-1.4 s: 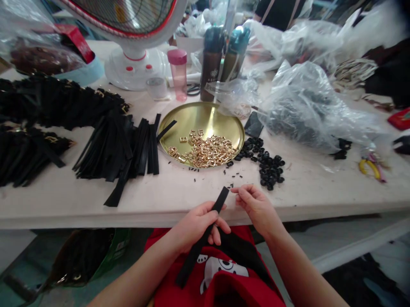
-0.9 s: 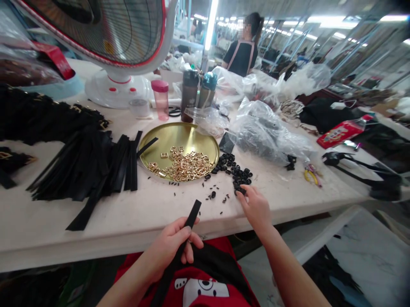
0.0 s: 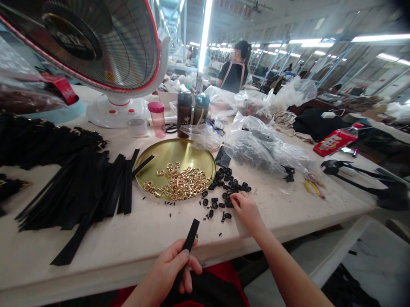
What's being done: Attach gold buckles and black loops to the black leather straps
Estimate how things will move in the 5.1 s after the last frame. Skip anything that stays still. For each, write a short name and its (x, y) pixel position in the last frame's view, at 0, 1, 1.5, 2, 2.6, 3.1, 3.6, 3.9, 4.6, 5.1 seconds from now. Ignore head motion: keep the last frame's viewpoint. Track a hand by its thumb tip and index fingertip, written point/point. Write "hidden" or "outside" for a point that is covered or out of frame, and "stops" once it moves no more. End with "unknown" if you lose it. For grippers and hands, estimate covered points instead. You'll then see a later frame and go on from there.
black leather strap: (186, 252) (182, 248) (182, 248) (193, 237) (187, 239) (194, 225) (189, 251) outside (193, 255) (193, 240)
small black loop: hidden hidden hidden hidden (218, 175) (205, 207) (199, 234) (202, 243) (199, 247) hidden
left hand: (194, 249)/(198, 245) (188, 248)/(193, 245) (187, 246)/(193, 248) (192, 247)/(200, 243) (187, 246)/(194, 244) (195, 232)/(201, 235) (186, 261)/(193, 267) (189, 273)/(198, 281) (194, 259)/(196, 273) (183, 255)/(187, 233)
right hand: (233, 199)/(231, 199) (240, 181)/(236, 180) (226, 178)/(223, 178) (218, 203)/(215, 201) (220, 177)/(221, 179) (208, 207)/(206, 205) (200, 231)/(199, 228) (201, 236)/(203, 239) (199, 245)/(197, 243) (190, 248)/(187, 250)

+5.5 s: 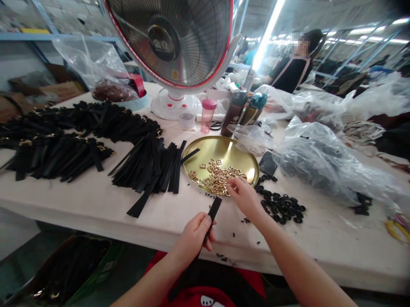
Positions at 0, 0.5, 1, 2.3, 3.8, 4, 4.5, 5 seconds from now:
black leather strap: (212, 214) (203, 205) (209, 216) (213, 217) (219, 236) (223, 242) (225, 245) (223, 246)
gold buckle: (229, 184) (220, 187) (218, 222) (224, 231) (234, 227) (234, 233) (230, 235) (229, 241)
left hand: (211, 216)/(214, 225) (210, 205)/(211, 210) (215, 223)/(213, 226) (221, 225)/(217, 232) (218, 243)/(219, 253) (220, 249)/(222, 256) (222, 251)/(223, 261) (226, 253)/(225, 256)
right hand: (228, 186)/(227, 186) (222, 187)/(222, 191) (215, 230)/(216, 236) (219, 245)/(219, 243) (237, 231)/(234, 222) (235, 235)/(232, 226) (234, 238)/(231, 224) (231, 241)/(228, 233)

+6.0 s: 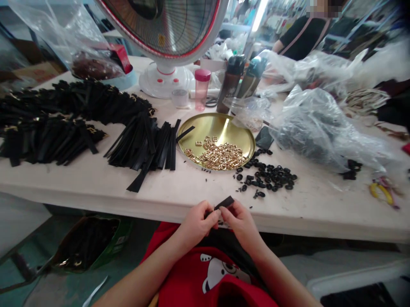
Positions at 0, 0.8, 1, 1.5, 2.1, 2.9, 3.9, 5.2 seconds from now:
black leather strap: (220, 206) (214, 207) (215, 203) (223, 192) (220, 206) (220, 203) (220, 212) (222, 207)
small black loop: hidden (260, 181) (244, 186) (237, 191) (232, 201) (230, 198) (228, 206) (227, 204)
left hand: (221, 212)/(214, 219) (215, 208)/(215, 214) (217, 206)/(217, 211) (224, 195)/(225, 199) (222, 208)/(224, 213) (225, 202)/(229, 207) (225, 211)/(229, 216) (221, 213)/(225, 208)
right hand: (220, 208)/(221, 212) (261, 182)/(259, 183) (244, 188)/(242, 186) (240, 191)/(241, 190) (235, 202)/(235, 201) (233, 196)/(231, 191) (233, 205)/(229, 206) (230, 207)/(230, 209)

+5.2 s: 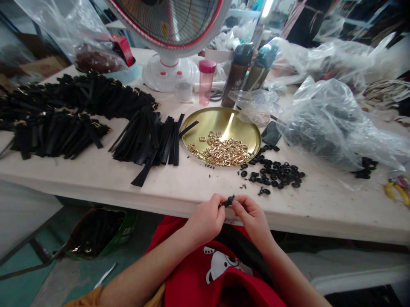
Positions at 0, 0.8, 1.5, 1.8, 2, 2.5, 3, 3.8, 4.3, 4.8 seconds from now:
black leather strap: (225, 204) (229, 209) (231, 206) (228, 208) (225, 214) (221, 215) (223, 216) (220, 229) (223, 230) (226, 238)
gold buckle: hidden (226, 205) (226, 205) (226, 208) (227, 210) (227, 214) (231, 214) (238, 225) (240, 228) (241, 235)
left hand: (224, 209)/(228, 204) (228, 213)/(231, 200) (227, 211)/(230, 196) (226, 216)/(229, 199) (223, 222)/(224, 206) (222, 216)/(217, 215) (228, 217)/(222, 216) (224, 238)/(225, 224) (222, 232)/(220, 229) (228, 240)/(225, 238)
right hand: (233, 204)/(233, 206) (236, 204)/(235, 204) (235, 206)/(234, 208) (233, 210)/(232, 213) (235, 212)/(234, 215) (237, 221)/(227, 222) (231, 217)/(230, 217) (229, 225)/(230, 224) (227, 226)/(228, 227) (228, 233)/(229, 237)

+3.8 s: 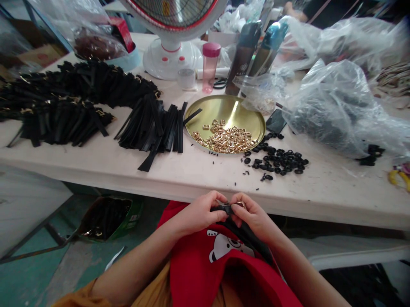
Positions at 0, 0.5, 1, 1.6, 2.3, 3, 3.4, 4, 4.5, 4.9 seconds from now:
black leather strap: (224, 209) (226, 211) (228, 219) (227, 219) (229, 226) (230, 217) (192, 169) (177, 172) stops
black leather strap: hidden hidden hidden hidden hidden hidden hidden (150, 129) (212, 152) (223, 204)
gold buckle: (240, 206) (242, 209) (243, 216) hidden hidden hidden (199, 166) (191, 156) stops
small black loop: hidden hidden hidden hidden hidden hidden (195, 167) (188, 159) stops
left hand: (227, 215)/(228, 205) (226, 211)/(223, 210) (231, 218)/(227, 217) (228, 225)/(230, 214) (230, 227)/(226, 237) (233, 225)/(231, 232) (191, 169)/(190, 168) (163, 126)/(154, 120) (189, 155)/(195, 155) (237, 198)/(239, 199)
right hand: (232, 205)/(232, 205) (230, 207)/(231, 208) (230, 214)/(231, 217) (232, 212)/(230, 213) (233, 219)/(226, 214) (235, 216)/(229, 209) (226, 181)/(222, 175) (223, 177)/(220, 175) (245, 165)/(238, 159) (252, 178)/(246, 171)

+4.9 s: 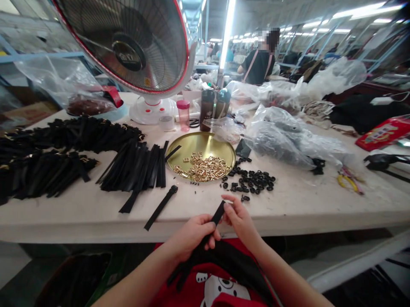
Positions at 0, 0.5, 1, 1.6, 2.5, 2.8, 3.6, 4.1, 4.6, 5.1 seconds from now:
black leather strap: (206, 235) (203, 227) (207, 225) (197, 214) (208, 225) (211, 223) (211, 237) (215, 244) (214, 243) (218, 226)
small black loop: hidden (239, 188) (236, 190) (239, 203) (243, 227) (245, 226) (244, 227) (245, 231) (245, 232) (232, 228)
left hand: (218, 225)/(220, 227) (212, 214)/(217, 209) (211, 215)/(217, 204) (198, 208)/(195, 192) (209, 228)/(209, 219) (210, 227)/(210, 219) (214, 236)/(217, 236) (218, 246)/(221, 245) (212, 241)/(218, 236) (216, 230)/(223, 232)
right hand: (228, 203)/(225, 197) (240, 189)/(242, 189) (235, 193)/(237, 190) (217, 251)/(218, 249) (241, 218)/(242, 224) (242, 218)/(244, 223) (241, 219)/(241, 219) (242, 223)/(245, 227) (242, 224)/(245, 229) (234, 228)/(231, 223)

